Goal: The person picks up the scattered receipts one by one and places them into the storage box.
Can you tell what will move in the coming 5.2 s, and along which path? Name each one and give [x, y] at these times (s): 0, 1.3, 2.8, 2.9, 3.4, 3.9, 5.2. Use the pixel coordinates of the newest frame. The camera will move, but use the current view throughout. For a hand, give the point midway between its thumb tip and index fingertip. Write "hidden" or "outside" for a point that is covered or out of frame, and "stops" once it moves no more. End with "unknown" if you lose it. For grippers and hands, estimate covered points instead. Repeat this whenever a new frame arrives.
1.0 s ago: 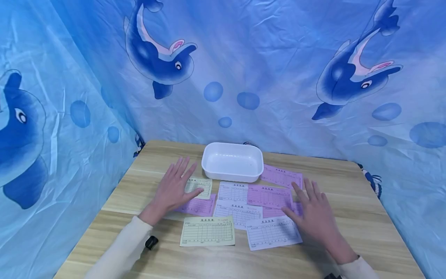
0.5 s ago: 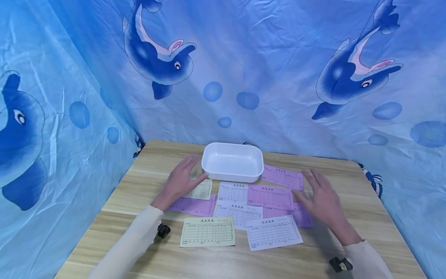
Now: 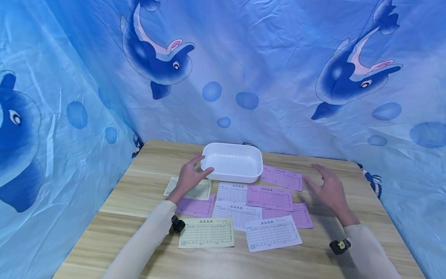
pink receipt: [282, 177] [282, 177] [283, 177] [284, 177] [289, 174] [291, 169] [267, 147]
right hand: [307, 172] [300, 172] [299, 176] [300, 175] [306, 171] [310, 166] [284, 147]

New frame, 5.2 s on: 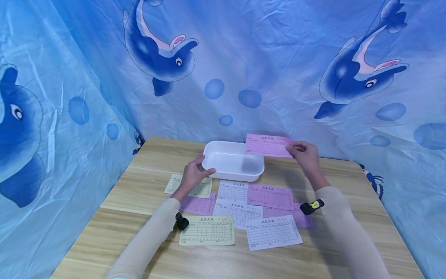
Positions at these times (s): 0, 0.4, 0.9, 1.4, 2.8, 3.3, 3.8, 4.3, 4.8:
pink receipt: [269, 146] [255, 145] [241, 149] [232, 154] [226, 164] stops
right hand: [286, 146] [271, 147] [257, 150] [246, 153] [239, 155] [250, 148] [274, 155] [286, 171] [288, 185]

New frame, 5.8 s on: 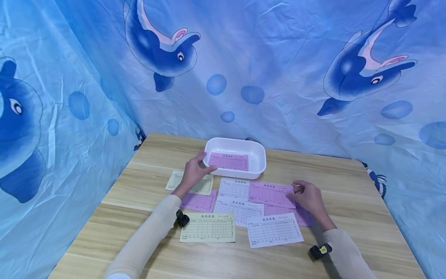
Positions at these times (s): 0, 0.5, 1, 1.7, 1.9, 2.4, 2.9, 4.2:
pink receipt: [271, 195] [272, 194] [272, 193] [274, 193] [275, 193] [278, 189] [275, 179] [250, 149]
right hand: [289, 191] [288, 192] [288, 192] [290, 193] [292, 192] [295, 189] [292, 180] [265, 150]

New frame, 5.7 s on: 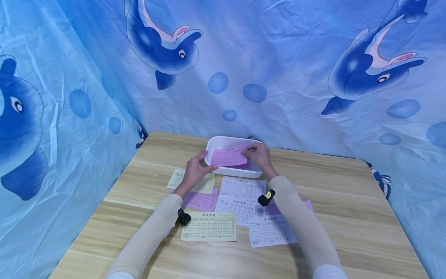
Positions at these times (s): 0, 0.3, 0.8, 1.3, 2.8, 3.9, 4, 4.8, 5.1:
white receipt: [275, 230] [275, 230] [275, 230] [275, 230] [275, 230] [274, 232] [274, 232] [275, 224] [274, 218]
right hand: [240, 151] [242, 151] [249, 142] [272, 151] [292, 213] [290, 222] [289, 222] [292, 219] [292, 215]

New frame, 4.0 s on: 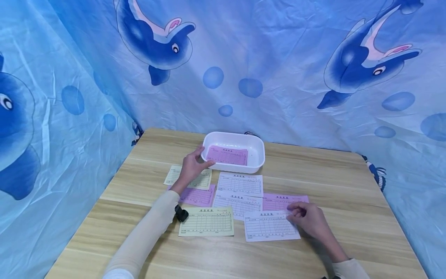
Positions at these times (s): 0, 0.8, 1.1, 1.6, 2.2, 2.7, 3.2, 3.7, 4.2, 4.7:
white receipt: [271, 226] [271, 218] [271, 213] [270, 196] [263, 171] [256, 156] [245, 147] [235, 144] [228, 148] [227, 153]
right hand: [286, 216] [288, 213] [289, 209] [289, 193] [283, 170] [274, 154] [262, 143] [251, 140] [243, 143] [240, 146]

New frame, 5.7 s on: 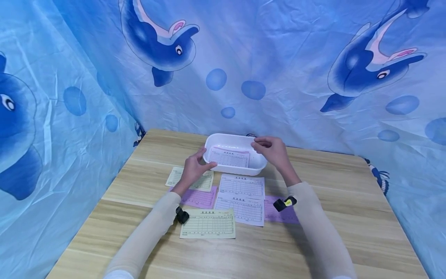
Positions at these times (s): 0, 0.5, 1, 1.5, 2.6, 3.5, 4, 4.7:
yellow receipt: [208, 224] [208, 224] [208, 224] [208, 224] [208, 224] [212, 221] [216, 219] [224, 209]
right hand: [249, 142] [249, 158] [242, 180] [232, 203] [226, 217] [228, 215] [231, 212] [241, 202]

